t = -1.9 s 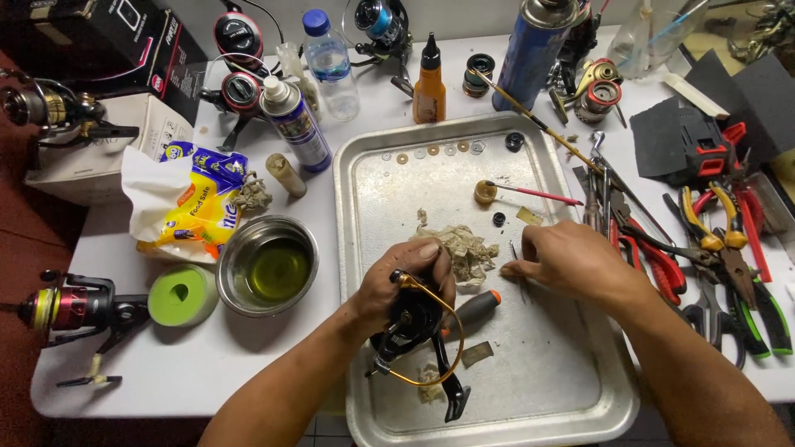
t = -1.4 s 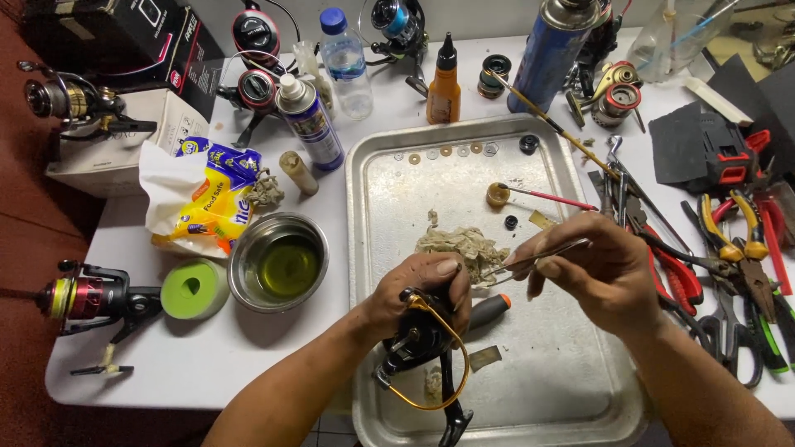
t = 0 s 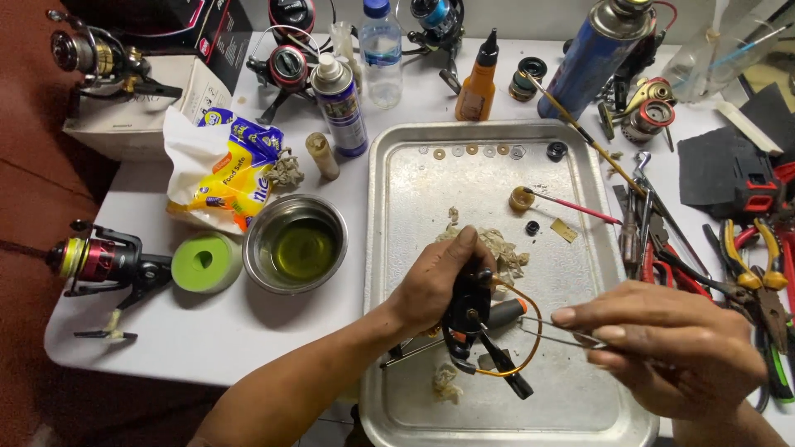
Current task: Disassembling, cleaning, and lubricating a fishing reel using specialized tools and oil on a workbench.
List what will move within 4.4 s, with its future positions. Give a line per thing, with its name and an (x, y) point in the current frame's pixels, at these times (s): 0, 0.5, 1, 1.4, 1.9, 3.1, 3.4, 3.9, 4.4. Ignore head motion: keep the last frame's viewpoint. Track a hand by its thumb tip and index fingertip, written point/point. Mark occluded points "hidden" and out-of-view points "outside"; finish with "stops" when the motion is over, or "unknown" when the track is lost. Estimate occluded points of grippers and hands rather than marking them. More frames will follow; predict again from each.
black spinning reel with gold bail: (468, 310) (462, 313) (463, 320) (464, 321) (466, 321) stops
metal tweezers: (562, 333) (504, 317) (507, 304) (503, 301) (502, 304) (500, 313) (496, 313) (492, 309) (488, 310)
left hand: (470, 233)/(495, 276) (454, 224)/(488, 273) (463, 225)/(503, 295) (465, 223)/(503, 296) (466, 224)/(503, 300) (468, 226)/(508, 302) stops
right hand: (592, 359)/(593, 327) (536, 344)/(541, 315) (522, 330)/(535, 315) (514, 335)/(509, 311) (512, 334)/(507, 316) (518, 339)/(514, 319) (514, 337)/(508, 319) (509, 335)/(506, 319) (507, 332)/(505, 320)

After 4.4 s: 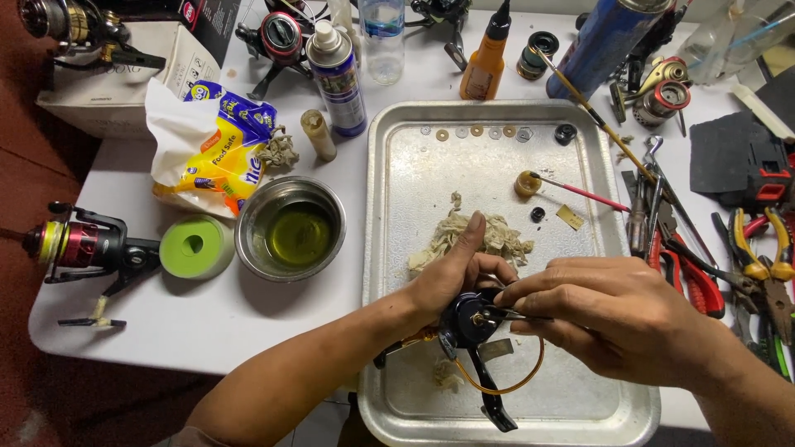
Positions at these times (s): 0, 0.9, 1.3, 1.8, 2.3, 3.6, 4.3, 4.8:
black spinning reel with gold bail: (472, 319) (470, 315) (469, 312) (465, 303) (457, 285) (504, 255) (522, 292) (526, 296)
metal tweezers: (513, 315) (508, 319) (511, 329) (573, 314) hidden hidden hidden hidden
left hand: (479, 216)/(520, 296) (477, 214)/(515, 287) (473, 209)/(510, 286) (463, 201)/(515, 282) (439, 184)/(502, 259) (524, 307)/(513, 229) (531, 339)/(531, 271) (540, 344)/(534, 280)
right hand: (520, 330)/(517, 316) (518, 341)/(514, 322) (524, 352)/(519, 334) (586, 337)/(607, 319) (542, 285)/(544, 273) (570, 217)/(547, 208) (633, 232)/(630, 180) (604, 335)/(577, 234)

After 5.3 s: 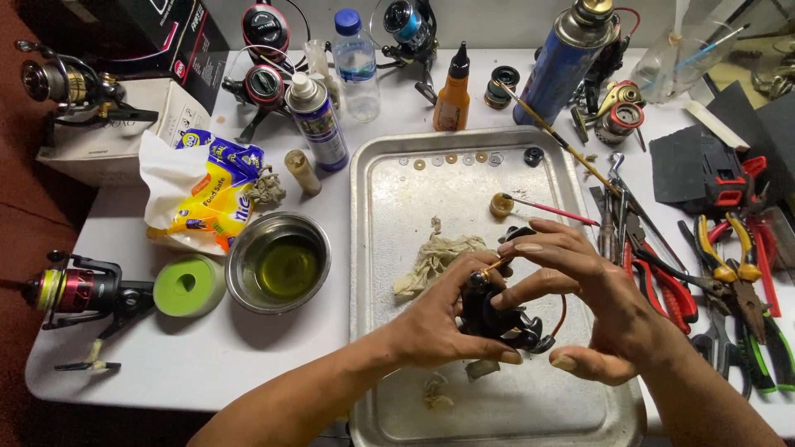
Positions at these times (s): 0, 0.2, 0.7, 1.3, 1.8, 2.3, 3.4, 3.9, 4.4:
black spinning reel with gold bail: (494, 310) (494, 310) (484, 306) (407, 246) (428, 258) (453, 279) (449, 283) (447, 278) (444, 277)
screwdriver with black and orange handle: hidden hidden hidden (461, 317) (495, 332) (682, 265) (666, 258) (661, 268) (649, 270)
left hand: (508, 358)/(506, 288) (511, 357)/(504, 282) (504, 353)/(493, 278) (444, 280)/(415, 214) (456, 288)/(429, 231) (474, 324)/(467, 252) (468, 329)/(462, 260) (472, 320)/(460, 253) (468, 312)/(454, 250)
right hand: (555, 358)/(526, 254) (562, 376)/(520, 250) (620, 364)/(540, 202) (484, 327)/(469, 303) (513, 349)/(503, 324) (714, 255)/(695, 252) (704, 276)/(666, 238) (691, 283)/(673, 244) (689, 290)/(707, 237)

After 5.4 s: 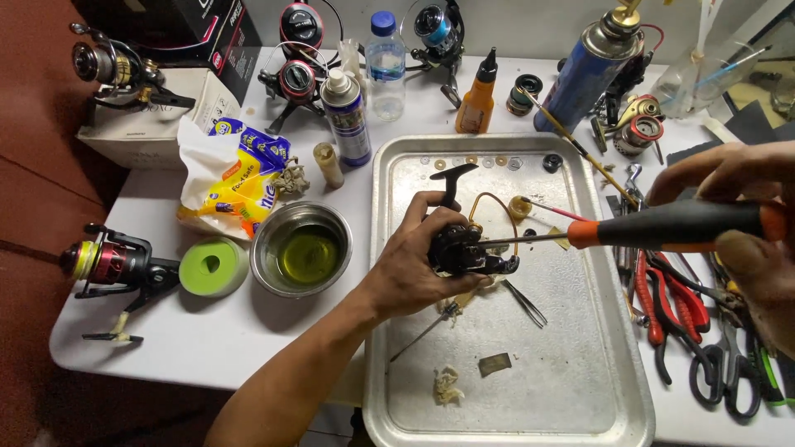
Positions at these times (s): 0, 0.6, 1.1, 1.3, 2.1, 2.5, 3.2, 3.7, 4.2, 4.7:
black spinning reel with gold bail: (458, 250) (453, 245) (454, 246) (454, 246) (434, 247) (437, 244) (436, 248) (440, 252) (440, 252) (449, 258)
screwdriver with black and orange handle: (640, 228) (619, 204) (606, 208) (616, 217) (611, 268) (612, 296) (607, 288) (608, 301) (607, 301) (607, 309)
left hand: (483, 286)/(473, 231) (479, 280)/(465, 221) (479, 279)/(466, 223) (476, 282)/(465, 227) (467, 275)/(444, 224) (470, 270)/(446, 221) (465, 278)/(448, 229) (469, 280)/(452, 230) (469, 278)/(451, 230) (475, 286)/(462, 233)
right hand: (720, 231)/(704, 187) (688, 178)/(705, 182) (681, 194)/(666, 156) (657, 202)/(698, 212) (631, 297)/(599, 231) (588, 326)/(591, 278) (579, 299)/(578, 271) (573, 313)/(574, 278) (572, 309)/(581, 300) (573, 310)/(582, 299)

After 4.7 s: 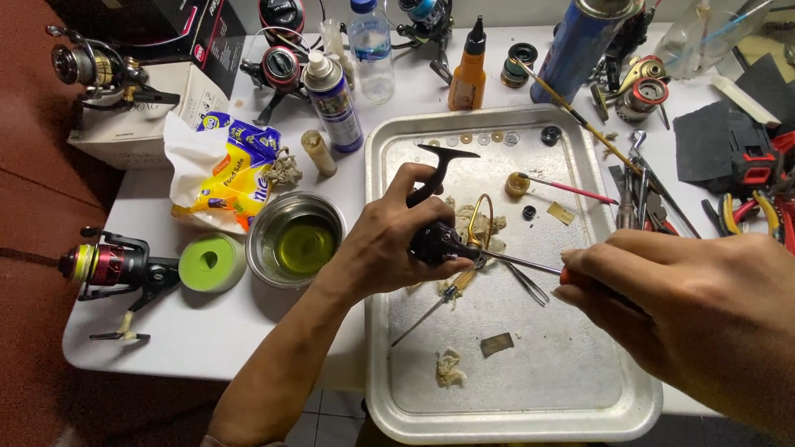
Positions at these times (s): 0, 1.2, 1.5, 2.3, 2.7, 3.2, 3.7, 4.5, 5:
black spinning reel with gold bail: (439, 242) (441, 235) (423, 219) (434, 216) (437, 220) (468, 250) (480, 274) stops
screwdriver with black and orange handle: (594, 286) (529, 329) stops
thin pink-handled brush: (573, 189) (558, 186) (573, 166) (566, 165) (570, 163) (635, 177) (587, 224) (589, 237) (592, 240)
left hand: (466, 269)/(450, 216) (461, 265)/(448, 213) (451, 248)/(434, 201) (468, 245)/(448, 202) (471, 250)/(451, 207) (485, 288)/(484, 236) (490, 318)/(504, 266) (493, 319)/(505, 271) (493, 321)/(508, 273)
right hand: (561, 288)/(572, 276) (564, 203)/(561, 176) (576, 177)/(563, 170) (547, 171)/(536, 166) (550, 169)/(537, 165) (632, 179)/(614, 171) (569, 242)/(545, 240) (572, 256)/(545, 256) (572, 255)/(547, 256)

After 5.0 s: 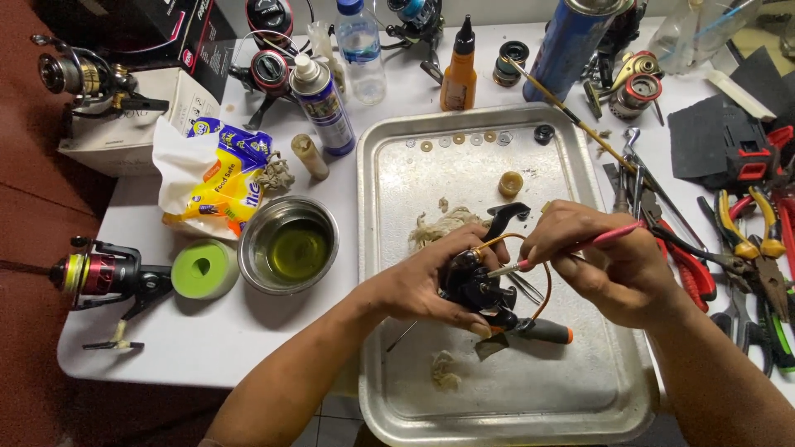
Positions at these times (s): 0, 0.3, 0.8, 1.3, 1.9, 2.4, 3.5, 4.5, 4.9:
black spinning reel with gold bail: (471, 283) (442, 252) (364, 194) (345, 181) (338, 174) (405, 216) (238, 178) (392, 220) (432, 238)
thin pink-handled brush: (571, 248) (690, 178) (559, 186) (542, 199) (543, 204) (549, 208) stops
dark green reel spool: (511, 63) (511, 63) (511, 63) (511, 63) (511, 63) (511, 63) (511, 63) (497, 65) outside
left hand: (481, 326)/(497, 276) (451, 289)/(459, 238) (392, 216)/(378, 174) (366, 197)/(361, 165) (360, 194)/(357, 157) (434, 242)/(411, 191) (155, 197)/(231, 142) (353, 188)/(413, 216) (433, 264)/(442, 241)
right hand: (559, 259)/(534, 260) (681, 198)/(662, 174) (555, 198)/(554, 186) (540, 212)/(541, 185) (549, 205)/(557, 179) (656, 85)/(679, 64) (578, 204)/(578, 192) (500, 47)/(510, 49) (478, 7)/outside

